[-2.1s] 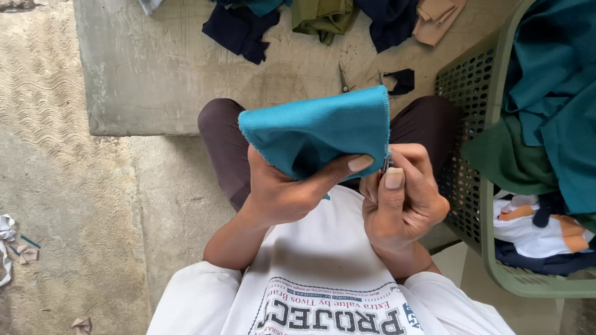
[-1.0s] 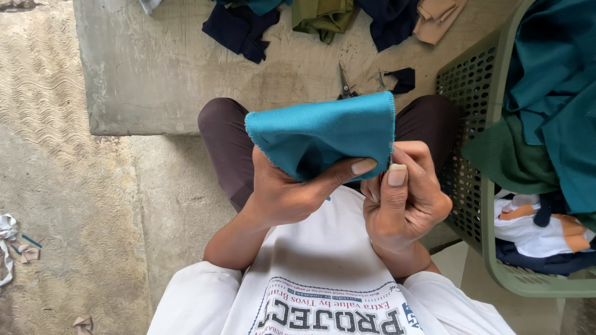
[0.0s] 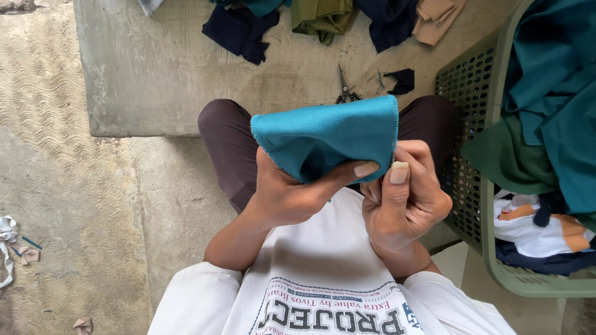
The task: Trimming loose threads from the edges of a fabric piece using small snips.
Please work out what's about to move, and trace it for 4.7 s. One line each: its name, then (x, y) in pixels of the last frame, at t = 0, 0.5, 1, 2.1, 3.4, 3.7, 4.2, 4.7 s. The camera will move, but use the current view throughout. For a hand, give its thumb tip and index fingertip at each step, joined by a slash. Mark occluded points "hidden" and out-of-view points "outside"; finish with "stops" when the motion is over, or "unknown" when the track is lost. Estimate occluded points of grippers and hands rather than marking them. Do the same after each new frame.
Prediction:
teal fabric piece: (328, 136) (329, 136) (327, 136) (333, 134) (317, 126) (317, 136) (311, 144) (317, 152)
red-handled thread snips: (390, 168) (390, 168) (389, 168) (393, 165) (392, 164) (386, 174) (392, 190) (379, 187)
left hand: (360, 174)/(348, 141) (360, 174)/(350, 143) (360, 175)/(347, 143) (361, 175)/(353, 144) (335, 152)/(326, 141) (321, 154)/(322, 128) (342, 177)/(327, 163) (349, 192)/(340, 160)
right hand: (395, 171)/(382, 153) (397, 173)/(382, 152) (397, 170)/(381, 152) (408, 170)/(392, 144) (353, 156)/(359, 140) (350, 157)/(356, 156) (357, 174)/(359, 171) (389, 194)/(375, 165)

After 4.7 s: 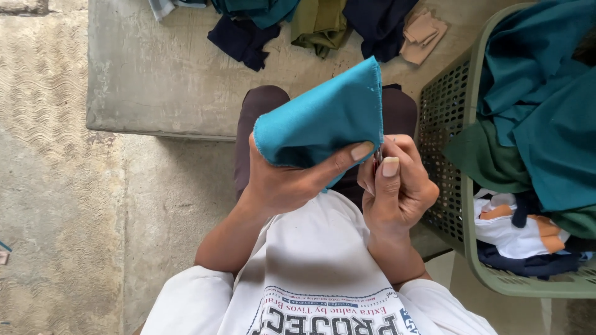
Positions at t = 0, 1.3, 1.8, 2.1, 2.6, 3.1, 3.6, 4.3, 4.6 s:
teal fabric piece: (326, 121) (330, 106) (336, 109) (333, 106) (336, 107) (336, 109) (338, 110) (340, 112) (343, 112)
red-handled thread snips: (378, 160) (385, 148) (387, 147) (386, 149) (389, 150) stops
left hand: (354, 158)/(347, 128) (363, 144)/(355, 117) (365, 144)/(354, 112) (364, 142)/(353, 107) (367, 143)/(356, 109) (366, 144)/(353, 105) (368, 145)/(357, 117) (369, 150)/(357, 113) (373, 149)/(360, 114)
right hand: (388, 165)/(375, 141) (392, 147)/(382, 129) (394, 145)/(385, 135) (395, 150)/(386, 130) (396, 150)/(390, 130) (396, 148)/(389, 131) (398, 149)/(389, 132) (398, 147)/(389, 133) (401, 149)/(393, 128)

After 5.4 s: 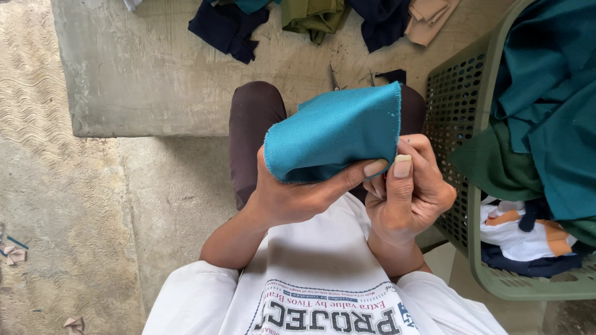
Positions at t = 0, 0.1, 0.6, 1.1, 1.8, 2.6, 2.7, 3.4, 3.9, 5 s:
teal fabric piece: (335, 131) (335, 131) (336, 133) (338, 135) (341, 136) (339, 133) (336, 138) (335, 116) (334, 120) (338, 123)
red-handled thread snips: (391, 166) (391, 166) (392, 167) (393, 165) (395, 166) (412, 166) (410, 165) (414, 161) (390, 163) (392, 162)
left hand: (369, 176)/(355, 129) (368, 176)/(355, 129) (364, 180)/(352, 126) (368, 181)/(356, 123) (370, 181)/(359, 126) (363, 175)/(356, 137) (357, 177)/(358, 147) (365, 152)/(351, 144) (361, 159)/(348, 133) (363, 163)/(350, 132)
right hand: (400, 166)/(389, 144) (400, 166)/(390, 144) (399, 166)/(389, 143) (401, 166)/(391, 146) (403, 165)/(392, 143) (383, 158)/(385, 156) (383, 157)/(386, 155) (396, 160)/(391, 144) (401, 166)/(391, 137) (400, 166)/(385, 144)

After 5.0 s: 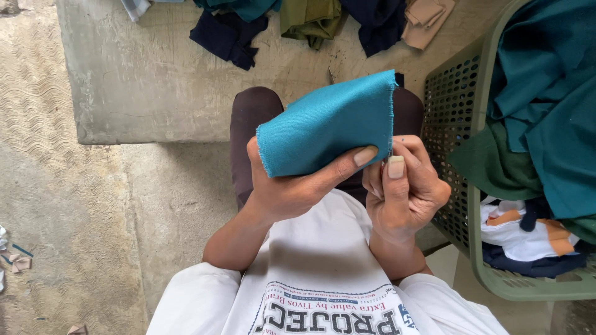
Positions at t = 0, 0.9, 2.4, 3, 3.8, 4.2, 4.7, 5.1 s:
teal fabric piece: (331, 124) (333, 124) (340, 128) (340, 128) (344, 131) stops
left hand: (356, 162)/(343, 131) (361, 160)/(349, 136) (361, 167)/(351, 136) (364, 166)/(354, 138) (366, 169)/(356, 140) (367, 169)/(355, 149) (365, 171)/(357, 150) (368, 170)/(361, 149)
right hand: (394, 164)/(380, 143) (392, 167)/(384, 140) (398, 165)/(384, 147) (399, 165)/(388, 147) (401, 164)/(392, 145) (400, 164)/(392, 139) stops

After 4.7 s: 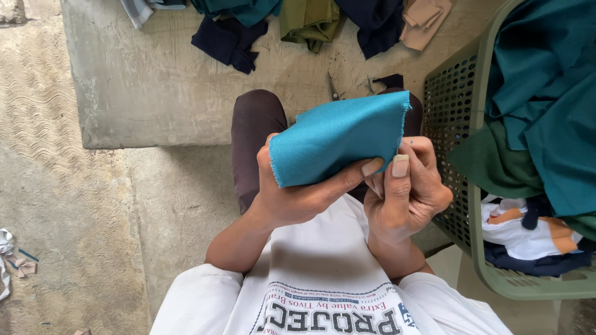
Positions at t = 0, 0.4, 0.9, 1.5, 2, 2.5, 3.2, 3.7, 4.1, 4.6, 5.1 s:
teal fabric piece: (342, 136) (342, 136) (346, 139) (342, 135) (340, 138) (342, 138) (347, 139) (347, 140) (346, 140) (346, 141) (333, 154)
red-handled thread snips: (391, 163) (393, 163) (394, 163) (396, 158) (395, 160) (397, 160) (400, 158) (398, 161) (398, 162) (410, 159) (393, 171)
left hand: (361, 172)/(353, 152) (364, 171)/(356, 151) (366, 175)/(358, 155) (368, 174)/(357, 146) (364, 177)/(353, 152) (368, 176)/(357, 157) (371, 177)/(360, 150) (367, 177)/(357, 148) (368, 177)/(357, 148) (370, 178)/(359, 146) (346, 171)/(352, 167)
right hand: (398, 166)/(389, 143) (400, 167)/(391, 143) (401, 165)/(393, 141) (402, 170)/(395, 141) (398, 167)/(388, 146) (404, 165)/(390, 147) (406, 165)/(396, 146) (403, 167)/(391, 146) (403, 168)/(393, 145) (405, 172)/(400, 132) (363, 156)/(367, 161)

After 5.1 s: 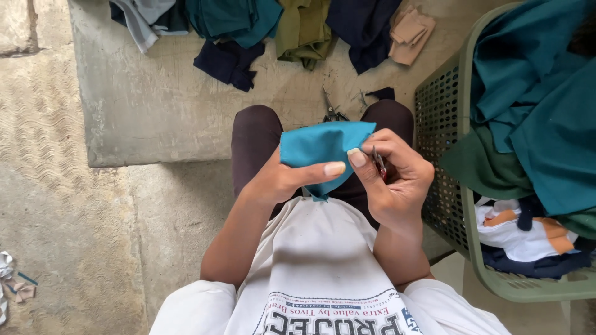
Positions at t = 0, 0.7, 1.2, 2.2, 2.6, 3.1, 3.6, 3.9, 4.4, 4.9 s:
teal fabric piece: (322, 151) (314, 131) (305, 119) (305, 117) (306, 118) (305, 118) (308, 121) stops
red-handled thread snips: (379, 164) (378, 165) (387, 161) (367, 163) stops
left hand: (335, 165)/(340, 161) (332, 162)/(325, 152) (329, 158)/(312, 137) (336, 162)/(319, 136) (336, 161)/(319, 135) (335, 162)/(319, 138) (338, 161)/(321, 130) (338, 159)/(324, 142) (339, 161)/(319, 130) (340, 162)/(324, 144)
right hand: (351, 151)/(355, 156) (356, 153)/(354, 156) (355, 149)/(361, 138) (376, 166)/(362, 148) (373, 164)/(357, 155) (375, 165)/(359, 151) (374, 164)/(359, 153) stops

